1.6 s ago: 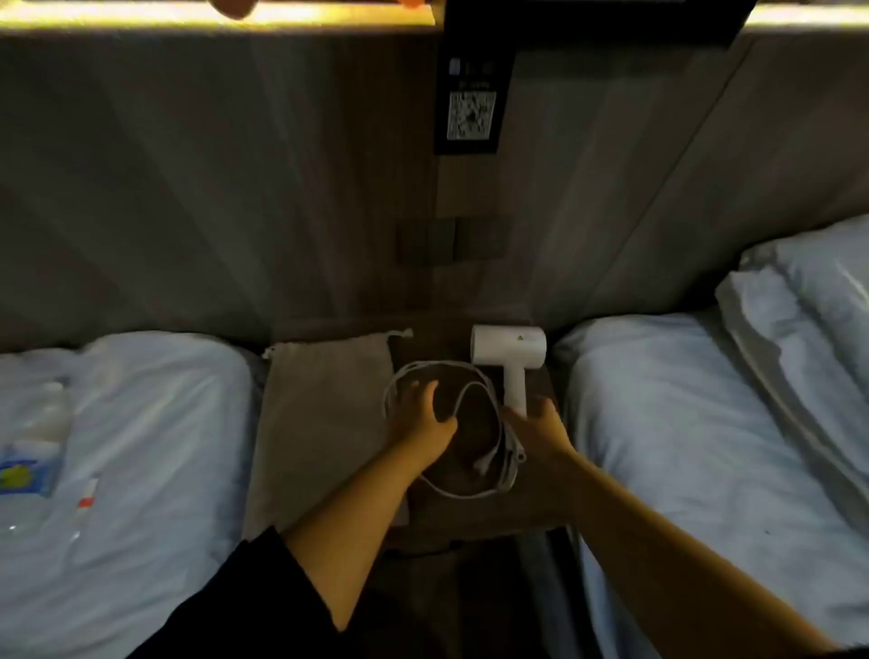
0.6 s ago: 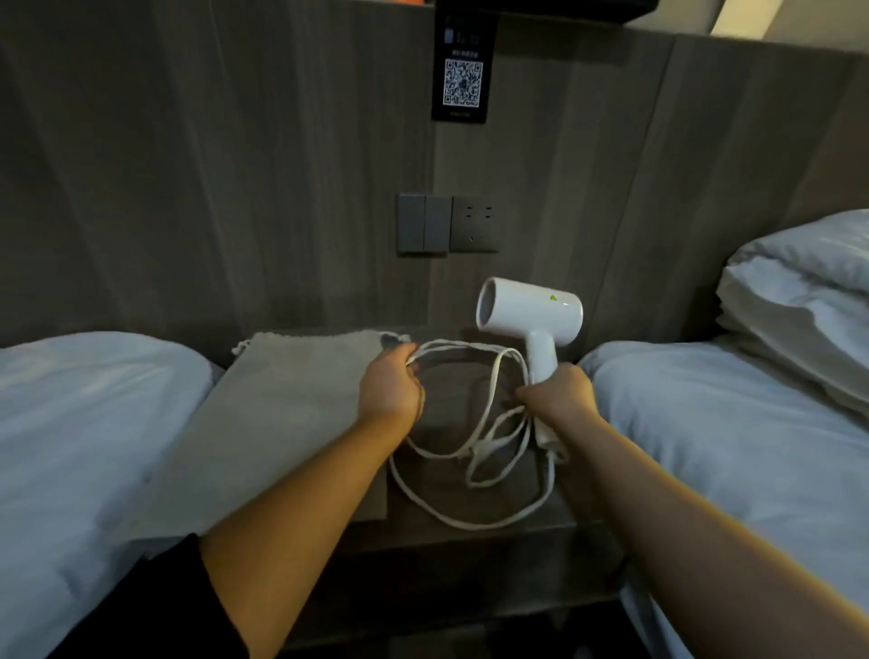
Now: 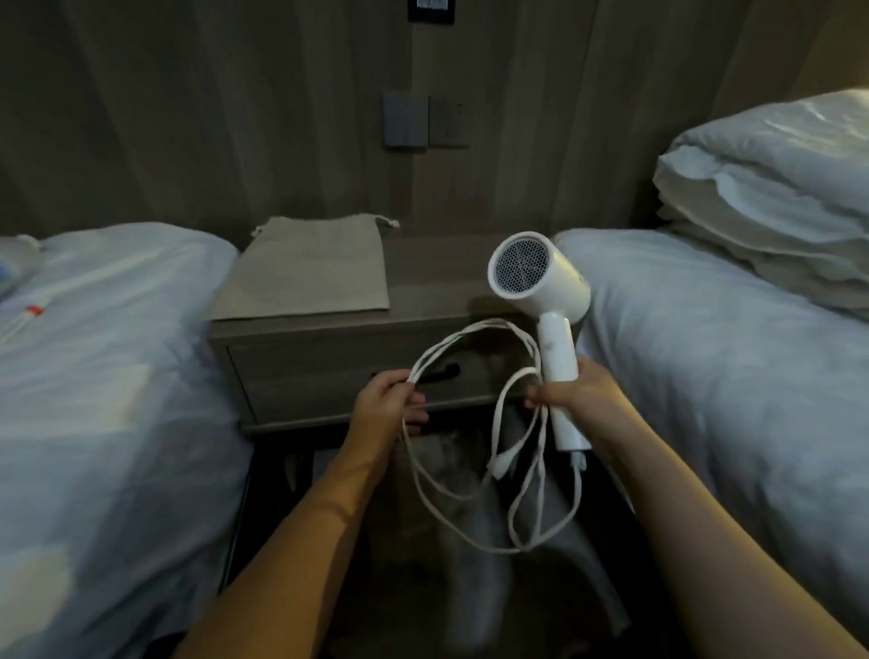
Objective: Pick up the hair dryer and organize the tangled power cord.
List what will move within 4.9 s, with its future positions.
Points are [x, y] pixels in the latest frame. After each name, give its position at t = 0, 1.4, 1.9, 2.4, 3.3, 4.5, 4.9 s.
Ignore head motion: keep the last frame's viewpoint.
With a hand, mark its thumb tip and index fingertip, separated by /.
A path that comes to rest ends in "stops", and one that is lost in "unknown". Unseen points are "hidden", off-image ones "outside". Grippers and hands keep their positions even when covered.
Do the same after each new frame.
white hair dryer with power cord: [550, 304] [545, 332] [533, 314] [618, 299] [526, 319] [535, 302] [614, 302]
left hand: [410, 384]/[418, 378] [428, 367]/[439, 398] [477, 407]/[479, 430] [448, 434]/[452, 445] [492, 435]/[485, 436] [480, 401]/[491, 396] [455, 406]/[467, 409]
right hand: [522, 394]/[532, 373] [566, 399]/[524, 405] [524, 413]/[534, 397] [585, 379]/[600, 370] [523, 409]/[535, 398] [509, 389]/[527, 366] [559, 364]/[584, 358]

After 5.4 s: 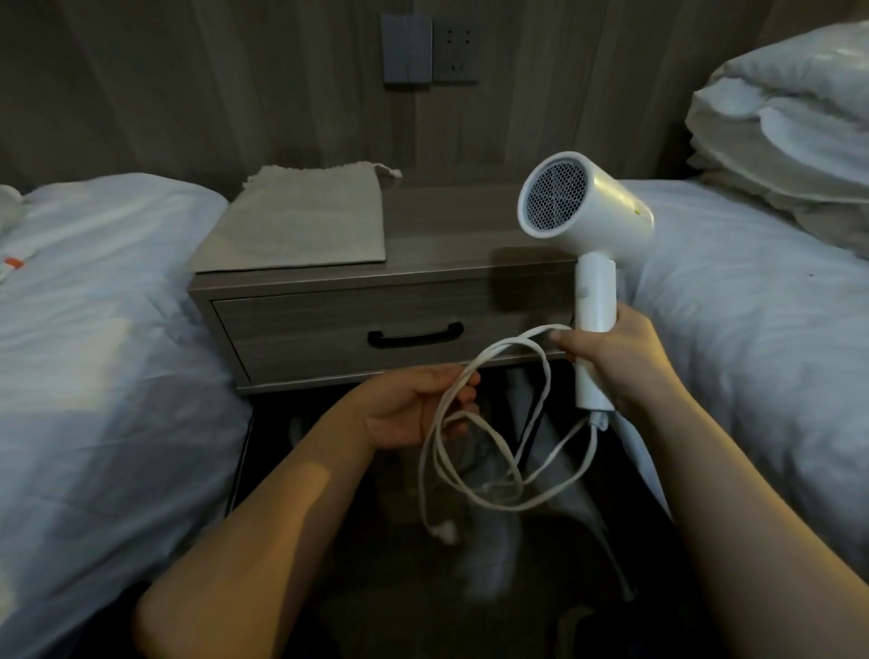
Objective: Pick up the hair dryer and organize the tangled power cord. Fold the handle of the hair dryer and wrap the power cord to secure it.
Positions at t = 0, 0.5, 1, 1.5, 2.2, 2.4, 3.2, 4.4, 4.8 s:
white hair dryer with power cord: [597, 245] [617, 249] [639, 242] [537, 267] [632, 239] [597, 233] [504, 327] [447, 320] [434, 319]
left hand: [473, 376]/[483, 384] [450, 376]/[446, 375] [458, 378]/[470, 377] [474, 389]/[493, 384] [406, 400]/[435, 391] [483, 357]/[495, 330] [420, 346]/[465, 390] [437, 325]/[434, 321] [415, 306]/[415, 311]
right hand: [549, 329]/[572, 322] [557, 324]/[579, 318] [587, 322]/[616, 307] [529, 368]/[535, 325] [572, 321]/[600, 312] [547, 327]/[570, 317] [539, 389]/[555, 368] [507, 334]/[525, 367] [508, 329]/[521, 368]

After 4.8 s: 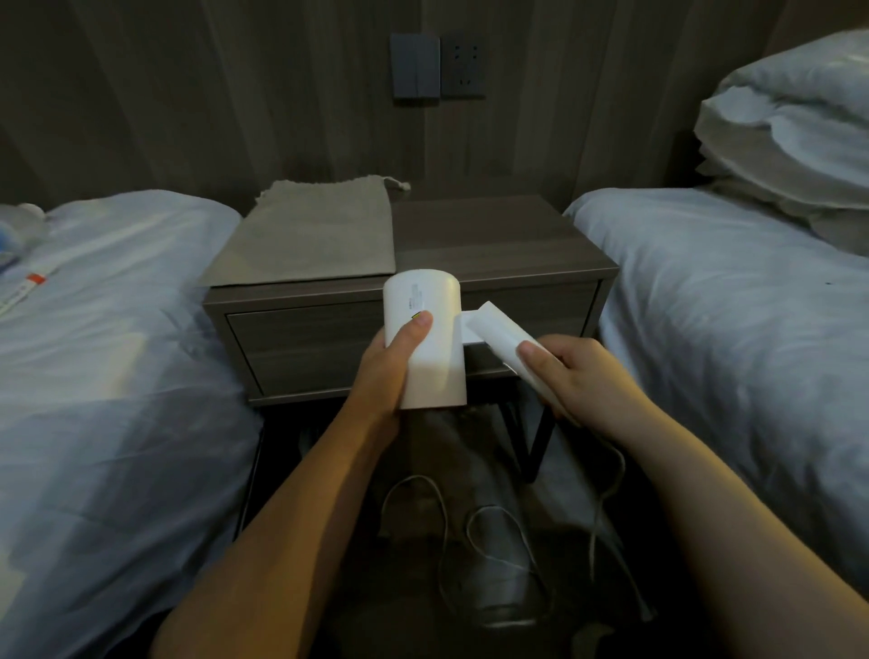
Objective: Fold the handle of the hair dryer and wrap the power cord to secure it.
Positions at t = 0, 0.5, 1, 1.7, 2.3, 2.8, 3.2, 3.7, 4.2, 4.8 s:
white hair dryer with power cord: [445, 332] [464, 358] [502, 421] [465, 357] [457, 321] [459, 330] [493, 378] [501, 396] [503, 411] [530, 424]
left hand: [426, 319]/[426, 323] [452, 350]/[426, 346] [484, 465]/[496, 387] [430, 348]/[433, 357] [424, 322]/[444, 344] [445, 334]/[423, 328] [480, 398]/[468, 352] [494, 415]/[478, 370] [481, 431]/[474, 379] [491, 431]/[500, 394]
right hand: [519, 342]/[533, 381] [512, 342]/[511, 360] [525, 390]/[524, 385] [601, 310]/[576, 320] [506, 386]/[505, 376] [502, 423]/[483, 422] [506, 396]/[534, 389] [501, 383]/[520, 373] [537, 395]/[536, 387] [566, 379]/[583, 371]

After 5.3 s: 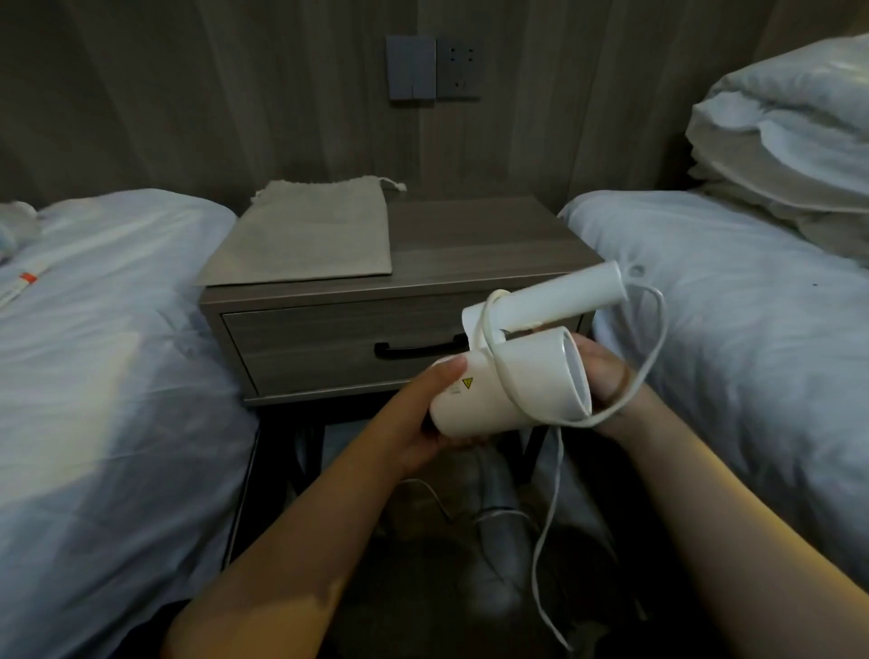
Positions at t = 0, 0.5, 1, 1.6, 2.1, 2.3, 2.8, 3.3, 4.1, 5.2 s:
white hair dryer with power cord: [516, 357] [467, 322] [466, 315] [471, 352] [497, 397] [499, 412] [505, 430] [486, 342] [494, 349] [491, 343]
left hand: [463, 363]/[474, 364] [437, 327]/[437, 331] [461, 336]/[426, 316] [463, 377]/[437, 332] [473, 415]/[470, 360] [471, 426]/[478, 368] [466, 423]/[489, 377] [439, 340]/[457, 345] [441, 320]/[410, 281] [488, 354]/[485, 341]
right hand: [535, 348]/[512, 337] [503, 388]/[495, 391] [490, 383]/[503, 412] [522, 415]/[505, 426] [550, 374]/[579, 375] [573, 365]/[565, 370] [553, 355]/[569, 367] [531, 378]/[524, 391] [523, 346]/[517, 366] [511, 337]/[509, 370]

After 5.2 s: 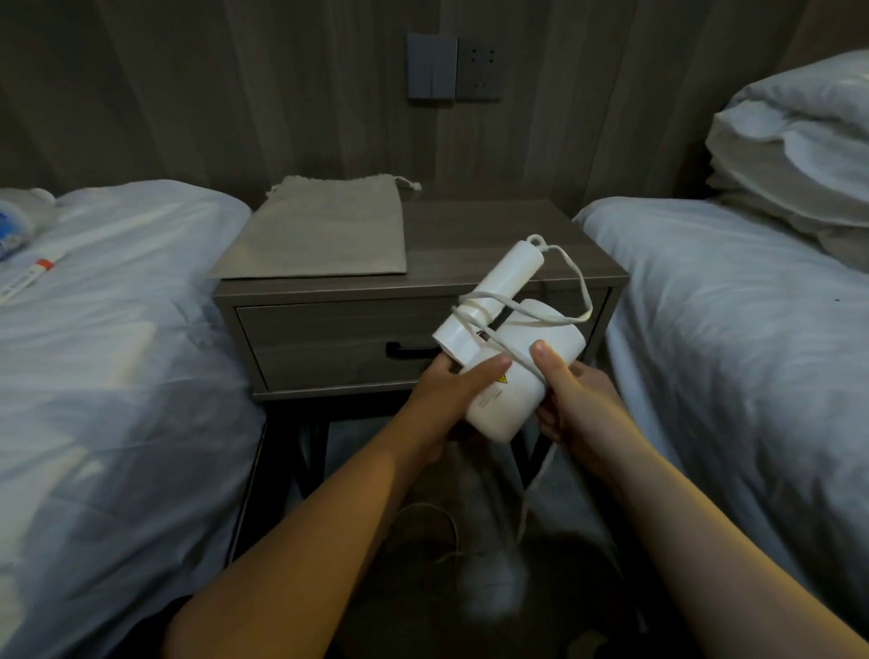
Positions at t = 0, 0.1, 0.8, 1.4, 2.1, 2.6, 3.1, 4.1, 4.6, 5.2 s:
white hair dryer with power cord: [506, 347] [504, 346] [481, 326] [492, 347] [510, 412] [515, 441] [522, 453] [495, 344] [488, 350] [469, 334]
left hand: [504, 358]/[500, 344] [502, 357]/[495, 342] [479, 340]/[447, 310] [497, 373]/[452, 296] [498, 454]/[490, 346] [493, 474]/[511, 377] [496, 477]/[516, 413] [482, 347]/[474, 337] [482, 356]/[459, 335] [477, 352]/[420, 298]
right hand: [528, 341]/[524, 375] [523, 343]/[533, 383] [537, 380]/[560, 418] [521, 418]/[546, 439] [557, 384]/[536, 380] [536, 389]/[561, 384] [554, 375]/[562, 378] [519, 353]/[497, 375] [502, 372]/[513, 409] [519, 388]/[533, 429]

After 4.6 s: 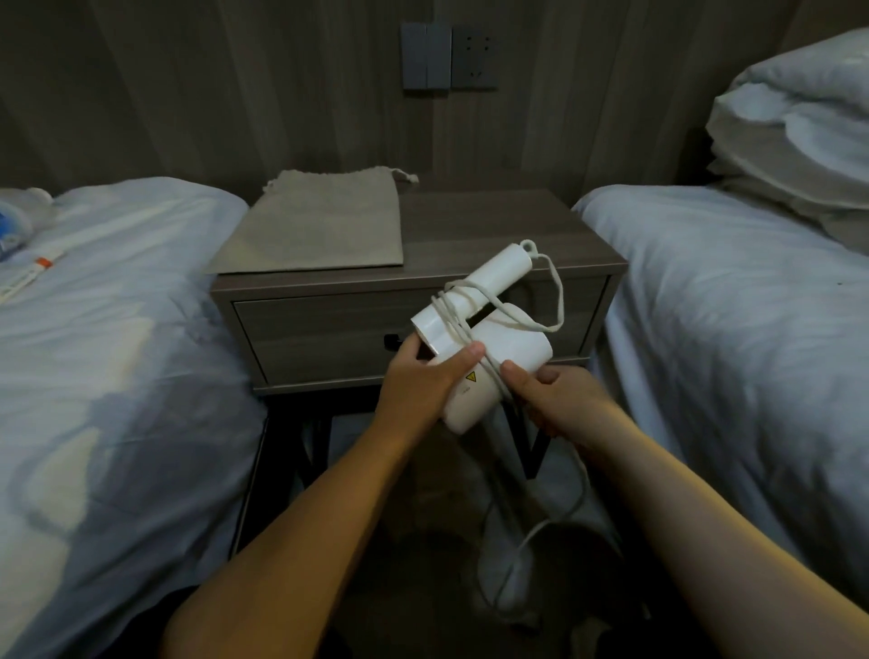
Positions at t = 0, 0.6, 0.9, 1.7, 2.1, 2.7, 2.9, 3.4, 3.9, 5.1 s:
white hair dryer with power cord: [485, 340] [465, 324] [480, 341] [504, 416] [500, 439] [521, 409] [516, 365] [485, 335] [492, 340] [469, 325]
left hand: [479, 346]/[456, 325] [473, 341]/[415, 289] [485, 369]/[436, 285] [492, 444]/[494, 342] [484, 454]/[504, 389] [502, 415]/[512, 381] [499, 367]/[498, 351] [477, 342]/[454, 315] [486, 342]/[475, 334] [473, 335]/[438, 310]
right hand: [498, 361]/[511, 397] [516, 377]/[530, 417] [519, 412]/[518, 427] [546, 371]/[555, 365] [561, 367]/[559, 372] [538, 380]/[552, 352] [538, 358]/[528, 352] [509, 339]/[487, 363] [506, 347]/[510, 378] [539, 359]/[569, 395]

